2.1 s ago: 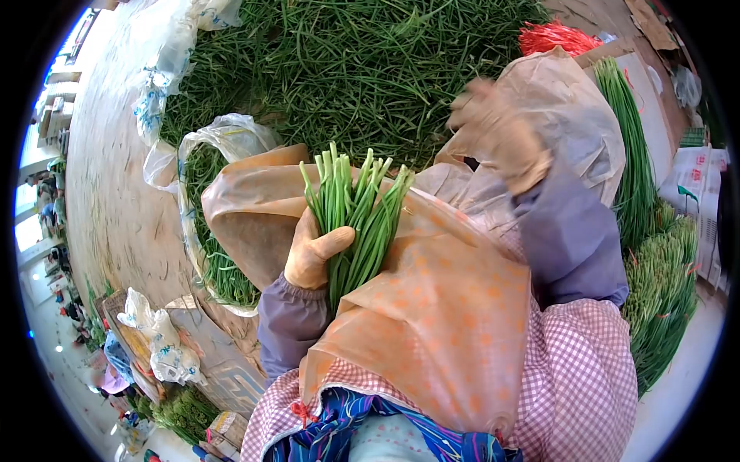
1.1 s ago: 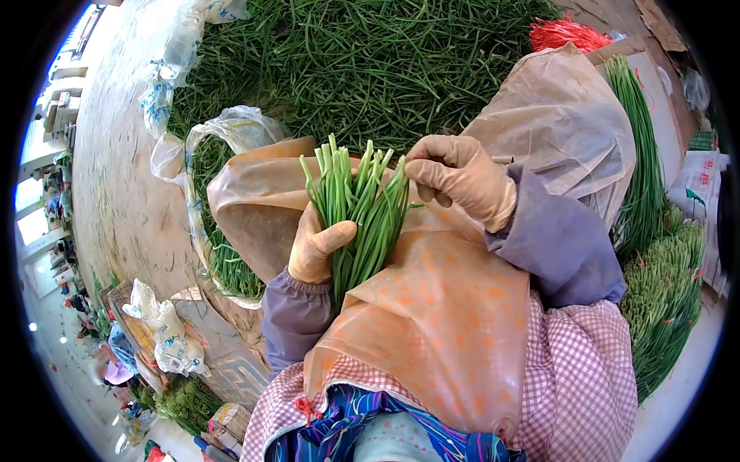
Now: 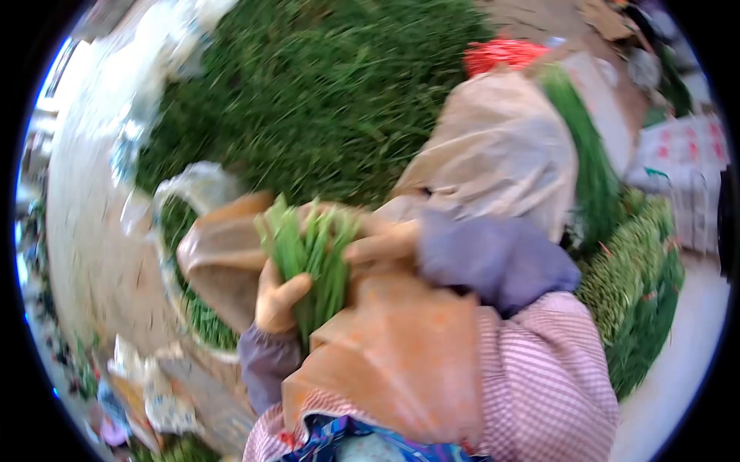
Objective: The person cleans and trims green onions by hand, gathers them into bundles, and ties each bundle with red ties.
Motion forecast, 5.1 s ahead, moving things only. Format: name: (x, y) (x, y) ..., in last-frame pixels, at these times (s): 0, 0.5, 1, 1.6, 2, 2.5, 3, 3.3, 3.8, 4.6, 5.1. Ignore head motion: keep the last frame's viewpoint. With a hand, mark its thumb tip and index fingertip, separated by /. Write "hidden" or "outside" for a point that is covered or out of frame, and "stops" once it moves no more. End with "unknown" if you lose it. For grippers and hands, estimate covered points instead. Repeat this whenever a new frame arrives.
bunch of trimmed green onions: (314, 266) (396, 174) (669, 99) hidden hidden hidden hidden hidden hidden hidden hidden
bunch of leafy green onions: hidden hidden hidden hidden hidden (208, 321) (210, 319) (206, 316) (183, 309) (175, 327) (142, 275)
left hand: (307, 280)/(309, 233) (385, 284)/(383, 227) (387, 250)/(386, 240) (228, 296)/(215, 275) (221, 357)/(219, 356) (206, 347)/(205, 344) (217, 347)/(218, 343) (214, 348)/(220, 346) (193, 340)/(190, 349) (175, 310)/(169, 309) (225, 285)/(206, 287)
right hand: (351, 266)/(296, 225) (389, 59)/(385, 47) (641, 58)/(639, 46) outside (178, 299)/(175, 291) (216, 315)/(193, 308) (215, 303)/(194, 307) (213, 306)/(198, 302) (189, 304)/(177, 300) (182, 338)/(153, 328) (108, 251)/(99, 240)

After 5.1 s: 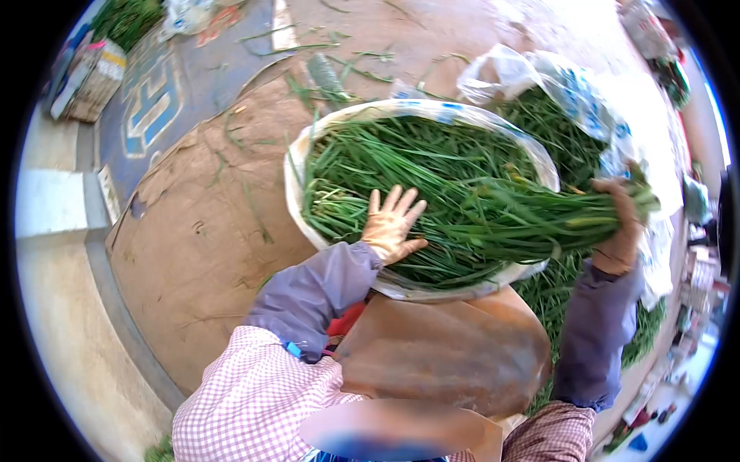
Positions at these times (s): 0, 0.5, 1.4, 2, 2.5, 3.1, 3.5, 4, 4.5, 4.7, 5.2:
bunch of leafy green onions: (549, 219) (621, 354) (506, 459) (454, 379) (535, 382) (515, 254) (515, 261) (590, 333) (592, 335) (588, 328) (601, 348)
a few loose green onion stalks: hidden hidden hidden hidden hidden hidden (515, 369) (567, 377) (576, 382) (580, 383) (589, 387)
left hand: (423, 244)/(422, 202) (467, 254)/(467, 210) outside/(525, 440) (508, 384)/(488, 377) (531, 398)/(527, 390) (506, 275)/(505, 265) (509, 278)/(508, 268) (569, 354)/(572, 347) (570, 353)/(574, 347) (568, 348)/(570, 341) (579, 367)/(581, 360)
right hand: (612, 186)/(623, 162) (668, 372)/(676, 370) (571, 437)/(570, 417) (504, 355)/(489, 349) (560, 377)/(558, 363) (517, 383)/(512, 382) (507, 376)/(506, 376) (562, 389)/(562, 386) (527, 379)/(529, 376) (526, 371)/(525, 370) (586, 417)/(588, 412)

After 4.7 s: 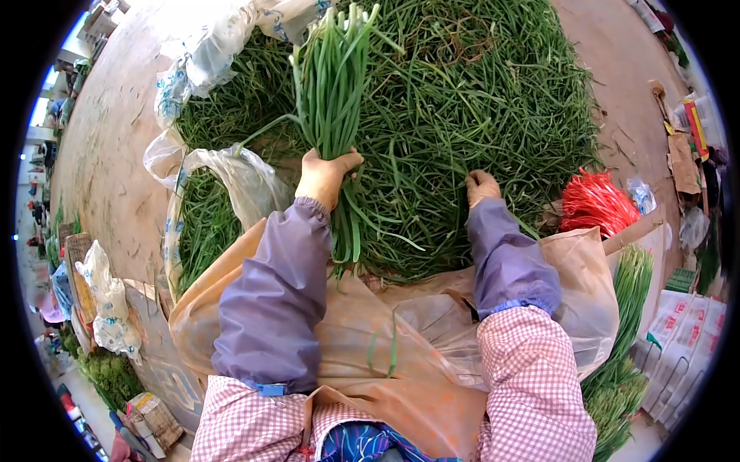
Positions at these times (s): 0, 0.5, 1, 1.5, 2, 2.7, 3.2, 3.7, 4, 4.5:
bunch of leafy green onions: (332, 121) (349, 105) (351, 119) (299, 154) (300, 182) (348, 162) (339, 162) (322, 144) (337, 130) (309, 128)
a few loose green onion stalks: (470, 118) (486, 100) hidden hidden hidden hidden hidden hidden hidden hidden
a few loose green onion stalks: hidden hidden hidden hidden hidden hidden (484, 116) (486, 99) (576, 107) hidden
left hand: (360, 155)/(354, 150) (380, 147)/(372, 140) (373, 162)/(366, 152) (310, 181)/(306, 173) (317, 201)/(310, 202) (376, 184)/(362, 178) (365, 186)/(354, 179) (348, 165)/(341, 161) (362, 156)/(355, 151) (331, 158)/(319, 149)
right hand: (468, 178)/(472, 175) (557, 115)/(552, 106) unknown

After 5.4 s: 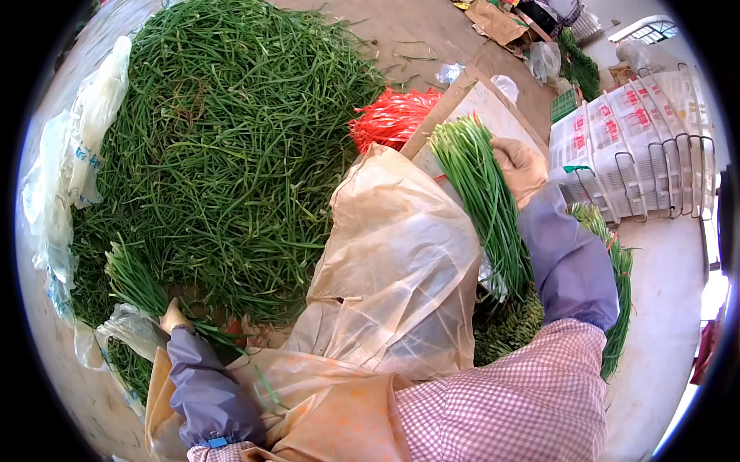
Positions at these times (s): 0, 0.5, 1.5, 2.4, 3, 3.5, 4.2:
bunch of leafy green onions: (148, 293) (147, 281) (201, 193) (280, 135) (156, 314) (154, 410) (203, 420)
a few loose green onion stalks: (509, 191) (504, 195) (521, 170) (523, 170) (523, 170) hidden hidden
left hand: (173, 296)/(166, 303) (176, 289)/(167, 290) (242, 229)/(236, 226) (323, 208)/(310, 195) (217, 411)/(207, 395) outside outside/(226, 455)
right hand: (496, 152)/(492, 142) (494, 157)/(495, 155) (500, 165)/(497, 165) (509, 186)/(500, 169) (469, 181)/(479, 166) (410, 175)/(405, 136) (151, 292)/(157, 303)

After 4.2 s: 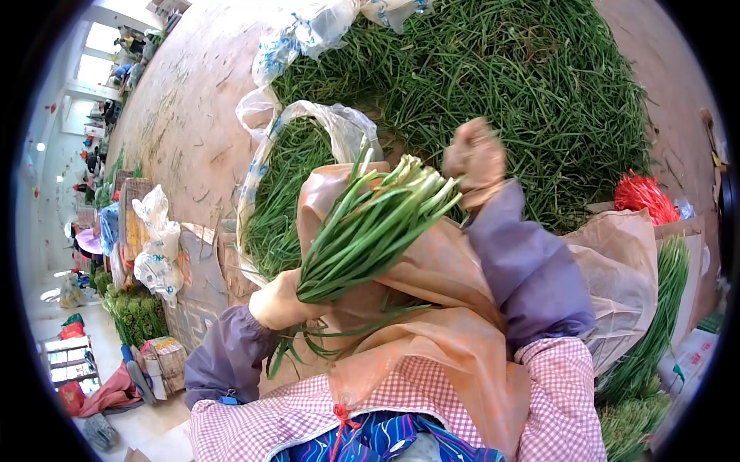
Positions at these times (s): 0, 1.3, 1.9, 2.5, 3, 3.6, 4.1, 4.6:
bunch of leafy green onions: (361, 245) (362, 273) (364, 274) (367, 273) (361, 272) (367, 271) (371, 270) (371, 276)
left hand: (329, 308)/(332, 288) (324, 318)/(322, 289) (326, 323)/(323, 286) (331, 324)/(321, 283) (332, 321)/(326, 284) stops
right hand: (470, 123)/(466, 134) (399, 232)/(398, 198) (396, 216)/(390, 204) (466, 209)/(463, 197) (410, 225)/(408, 223) (412, 224)/(410, 195) (439, 197)/(441, 190) (414, 248)/(387, 218)

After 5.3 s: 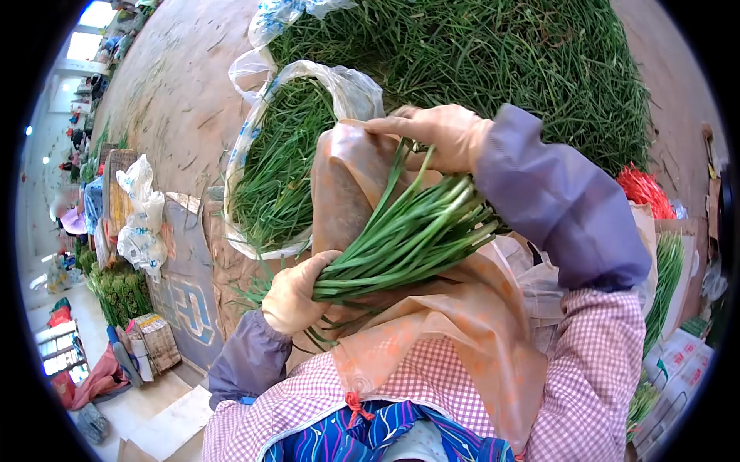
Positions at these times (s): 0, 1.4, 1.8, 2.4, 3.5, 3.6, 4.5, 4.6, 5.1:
bunch of leafy green onions: (393, 245) (369, 230) (370, 230) (371, 223) (444, 258) (432, 257) (432, 266) (441, 262) (457, 257)
left hand: (336, 289)/(337, 254) (341, 306)/(333, 248) (344, 305)/(333, 248) (344, 301)/(344, 253) (364, 343)/(389, 283) (362, 335)/(389, 280) (489, 142)/(464, 107) (493, 222)/(478, 171) (496, 263)/(494, 208)
right hand: (414, 160)/(370, 126) (534, 168)/(532, 169) (443, 242)/(437, 225) (513, 202)/(516, 178) (515, 161)/(463, 156) (508, 159)/(459, 158) (504, 169)/(488, 181) (512, 169)/(488, 173) (595, 189)/(567, 156)

